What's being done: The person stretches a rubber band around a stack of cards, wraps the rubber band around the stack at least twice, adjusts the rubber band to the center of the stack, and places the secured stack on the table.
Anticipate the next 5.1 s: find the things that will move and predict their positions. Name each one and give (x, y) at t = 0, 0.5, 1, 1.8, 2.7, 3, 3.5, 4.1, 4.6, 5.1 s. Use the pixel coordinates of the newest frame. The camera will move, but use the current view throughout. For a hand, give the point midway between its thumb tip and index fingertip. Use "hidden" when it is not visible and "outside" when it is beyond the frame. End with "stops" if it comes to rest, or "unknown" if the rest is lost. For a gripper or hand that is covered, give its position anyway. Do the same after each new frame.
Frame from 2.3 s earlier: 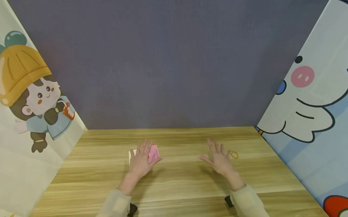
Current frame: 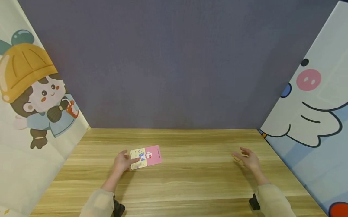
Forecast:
yellow rubber band: (237, 157) (237, 157) (237, 157) (237, 157) (236, 157) (236, 157) (235, 157) (232, 157) (229, 157) (226, 159)
left hand: (133, 156) (137, 162) (136, 162) (138, 165) (137, 164) (139, 164) (138, 164) (136, 162) stops
right hand: (241, 152) (243, 154) (243, 156) (242, 159) (242, 160) (241, 159) (238, 158) (235, 154) (231, 156) (230, 158)

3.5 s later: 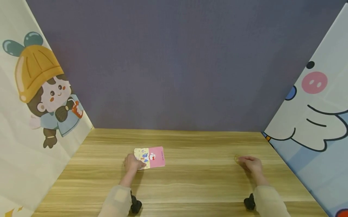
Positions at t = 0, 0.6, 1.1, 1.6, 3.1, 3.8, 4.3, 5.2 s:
pink and yellow card stack: (149, 158) (149, 157) (150, 157) (151, 158) (162, 155) (167, 154) (171, 155) (177, 153)
yellow rubber band: (238, 159) (235, 159) (231, 160) (229, 161) (212, 159) (205, 160) (203, 157) (199, 161)
left hand: (140, 164) (138, 162) (140, 161) (140, 161) (149, 156) (153, 156) (158, 157) (163, 155)
right hand: (241, 160) (237, 157) (234, 158) (233, 161) (220, 151) (213, 155) (205, 157) (195, 162)

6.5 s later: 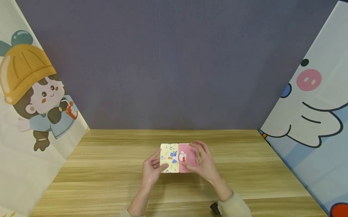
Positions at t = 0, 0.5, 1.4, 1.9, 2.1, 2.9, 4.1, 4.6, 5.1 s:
pink and yellow card stack: (179, 158) (180, 160) (182, 167) (183, 167) (183, 168) (185, 178) (179, 161) (179, 157) (179, 156)
yellow rubber band: (192, 156) (189, 151) (192, 147) (193, 148) (194, 149) (198, 162) (189, 159) (189, 157) (189, 156)
left hand: (166, 158) (166, 160) (168, 165) (169, 166) (169, 166) (173, 175) (166, 160) (165, 157) (166, 157)
right hand: (188, 157) (189, 150) (192, 142) (195, 138) (195, 135) (207, 119) (197, 145) (192, 151) (189, 154)

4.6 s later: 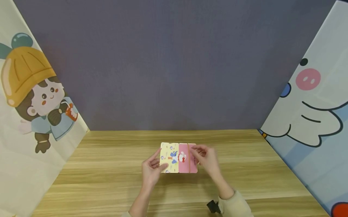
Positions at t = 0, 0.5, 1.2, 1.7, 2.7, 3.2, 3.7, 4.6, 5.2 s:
pink and yellow card stack: (179, 158) (179, 157) (181, 161) (185, 166) (190, 174) (188, 170) (188, 170) (184, 171) (184, 172)
yellow rubber band: (189, 157) (189, 156) (190, 161) (194, 158) (201, 158) (201, 156) (200, 156) (198, 159) (195, 160)
left hand: (165, 158) (166, 157) (168, 161) (172, 165) (176, 170) (174, 167) (173, 167) stops
right hand: (192, 152) (189, 155) (188, 151) (191, 139) (199, 133) (203, 138) (199, 140) (195, 136) (195, 148)

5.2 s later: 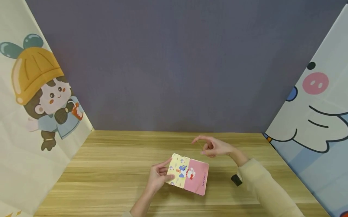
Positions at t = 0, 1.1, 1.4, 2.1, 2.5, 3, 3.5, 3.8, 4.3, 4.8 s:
pink and yellow card stack: (187, 174) (186, 174) (185, 172) (181, 165) (179, 165) stops
yellow rubber band: (199, 162) (198, 171) (196, 172) (193, 167) stops
left hand: (174, 169) (173, 170) (172, 169) (168, 163) (166, 163) (163, 161) stops
right hand: (199, 150) (202, 176) (199, 175) (193, 168) (192, 168) (190, 169) (191, 169) (192, 168) stops

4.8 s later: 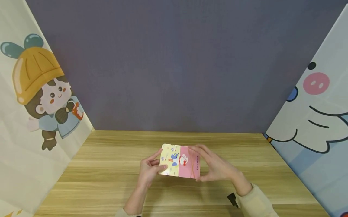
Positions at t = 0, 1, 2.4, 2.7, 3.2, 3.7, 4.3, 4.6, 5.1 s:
pink and yellow card stack: (179, 161) (181, 163) (180, 155) (181, 154) (181, 154) (182, 154) stops
yellow rubber band: (192, 163) (193, 165) (190, 154) stops
right hand: (195, 166) (196, 155) (198, 166) (196, 166) (195, 168) (189, 169) stops

